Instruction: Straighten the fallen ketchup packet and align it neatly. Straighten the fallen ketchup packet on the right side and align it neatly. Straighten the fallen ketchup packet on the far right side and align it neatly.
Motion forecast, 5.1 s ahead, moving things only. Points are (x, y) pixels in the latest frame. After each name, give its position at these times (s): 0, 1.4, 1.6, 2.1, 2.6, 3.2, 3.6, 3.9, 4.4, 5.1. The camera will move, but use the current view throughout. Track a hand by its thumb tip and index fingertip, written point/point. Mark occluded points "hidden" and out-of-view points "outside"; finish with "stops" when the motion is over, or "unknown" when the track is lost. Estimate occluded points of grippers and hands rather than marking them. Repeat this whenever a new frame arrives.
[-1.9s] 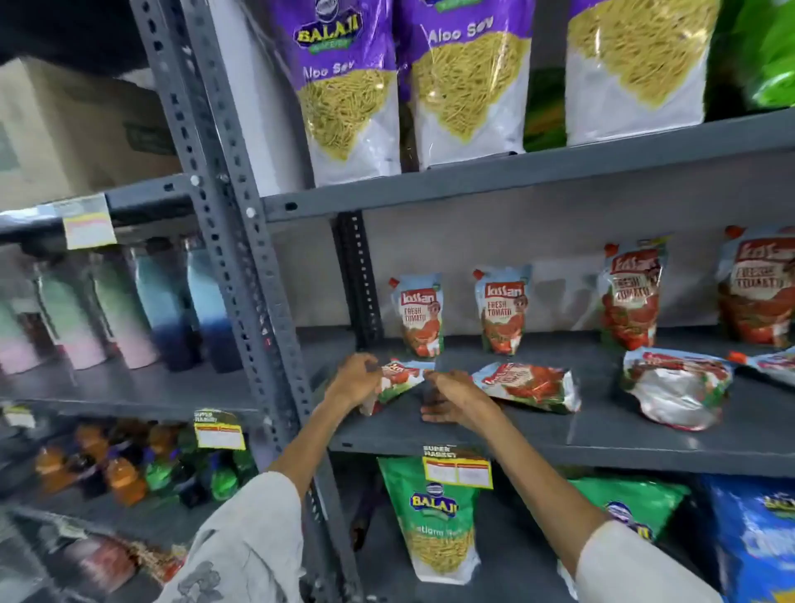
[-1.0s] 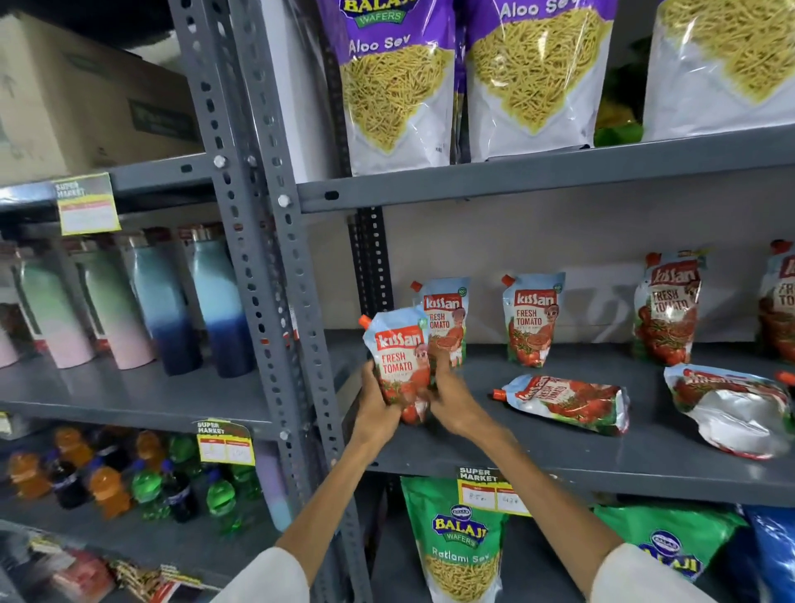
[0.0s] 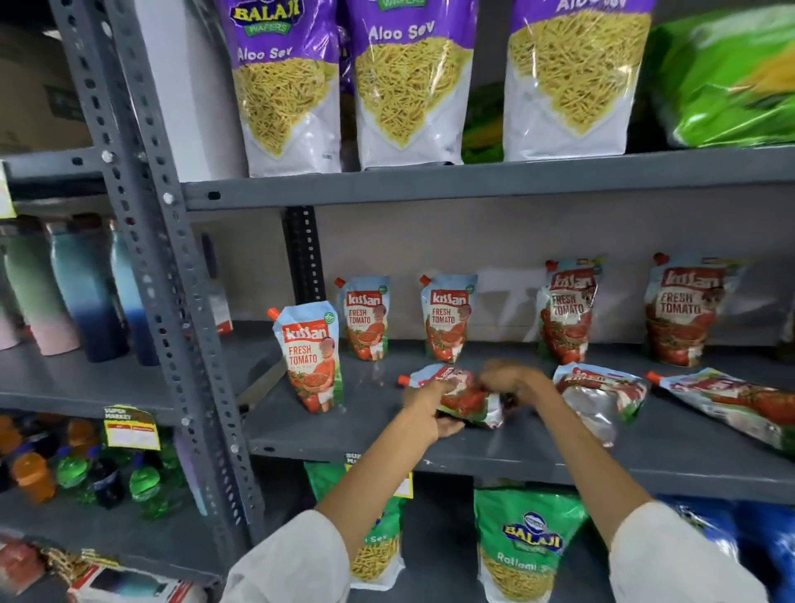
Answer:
small Kissan ketchup pouch: (457, 394) (414, 357) stops
large Kissan ketchup pouch: (600, 398) (588, 402) (595, 404) (593, 335) (584, 356) (592, 357) stops
large Kissan ketchup pouch: (735, 403) (735, 403) (735, 403) (735, 403) (735, 403) (723, 412) (725, 402) (706, 320) (729, 348) (784, 355)
left hand: (462, 387)/(451, 390) (577, 373)/(553, 385) (603, 393)/(579, 396) (603, 377)/(559, 349) (583, 400)/(551, 369) (778, 390)/(777, 411) outside outside/(756, 319) (794, 389)/(774, 358) outside
right hand: (474, 386)/(474, 394) (629, 380)/(640, 401) (626, 381)/(625, 399) (624, 359)/(618, 326) (611, 383)/(606, 353) (791, 389)/outside outside outside outside outside

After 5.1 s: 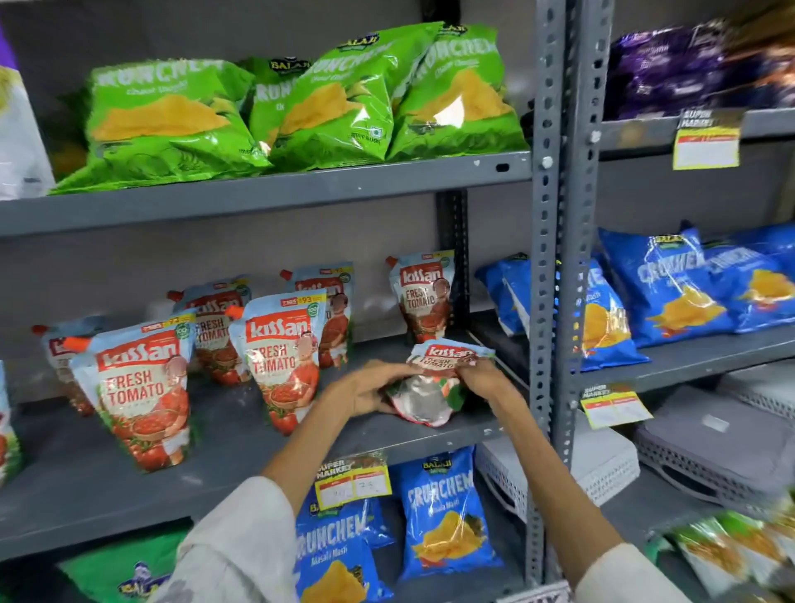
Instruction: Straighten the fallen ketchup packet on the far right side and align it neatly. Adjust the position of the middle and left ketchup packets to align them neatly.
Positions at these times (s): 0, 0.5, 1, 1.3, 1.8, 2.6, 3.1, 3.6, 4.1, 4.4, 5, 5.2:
small Kissan ketchup pouch: (6, 429) (6, 429) (6, 429) (6, 429) (6, 429) (6, 429) (6, 429) (6, 429) (6, 429) (6, 429) (6, 429) outside
large Kissan ketchup pouch: (140, 390) (140, 390) (140, 390) (140, 390) (140, 390) (140, 390) (140, 390) (146, 393) (175, 386) (199, 378) stops
large Kissan ketchup pouch: (283, 359) (283, 359) (283, 359) (283, 359) (283, 359) (333, 351) (330, 344) (349, 351) stops
large Kissan ketchup pouch: (435, 379) (397, 341) (420, 340) (448, 332) (455, 336) (455, 336) (455, 336) (455, 336) (455, 336) (455, 336) (455, 336) hidden
left hand: (425, 375)/(423, 379) (410, 389)/(377, 354) (429, 396)/(406, 363) (458, 389)/(431, 358) (353, 374)/(344, 360) (322, 390)/(310, 375) (280, 402)/(268, 382) (130, 433)/(103, 421) (159, 425)/(152, 412) (181, 417)/(180, 403) outside outside
right hand: (459, 364)/(451, 360) (426, 344)/(423, 319) (427, 373)/(443, 350) (458, 365)/(467, 343) (368, 369)/(375, 352) (326, 393)/(342, 361) (293, 375)/(319, 355) (126, 444)/(176, 396) (168, 434)/(199, 395) (186, 428)/(227, 390) (13, 460)/(52, 427) outside/(7, 437)

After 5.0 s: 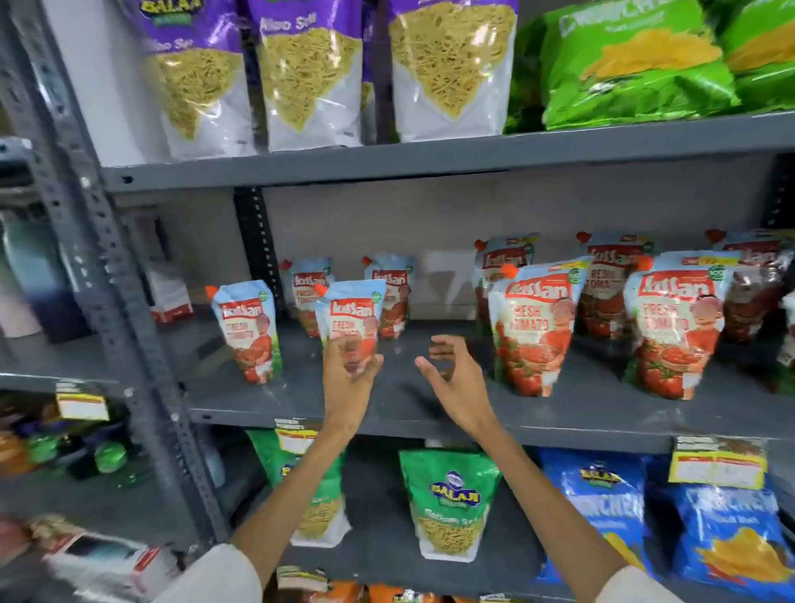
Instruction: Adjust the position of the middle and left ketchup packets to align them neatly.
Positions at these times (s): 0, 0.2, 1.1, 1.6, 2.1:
small Kissan ketchup pouch: (350, 326) (351, 331) (389, 332) stops
left hand: (379, 358)/(360, 342) (343, 365)/(315, 339) (377, 375)/(367, 348) (252, 355)/(228, 338) (253, 360)/(246, 345)
right hand: (419, 360)/(433, 341) (358, 366)/(383, 341) (384, 370)/(415, 341) (293, 363)/(303, 349) (250, 368)/(268, 345)

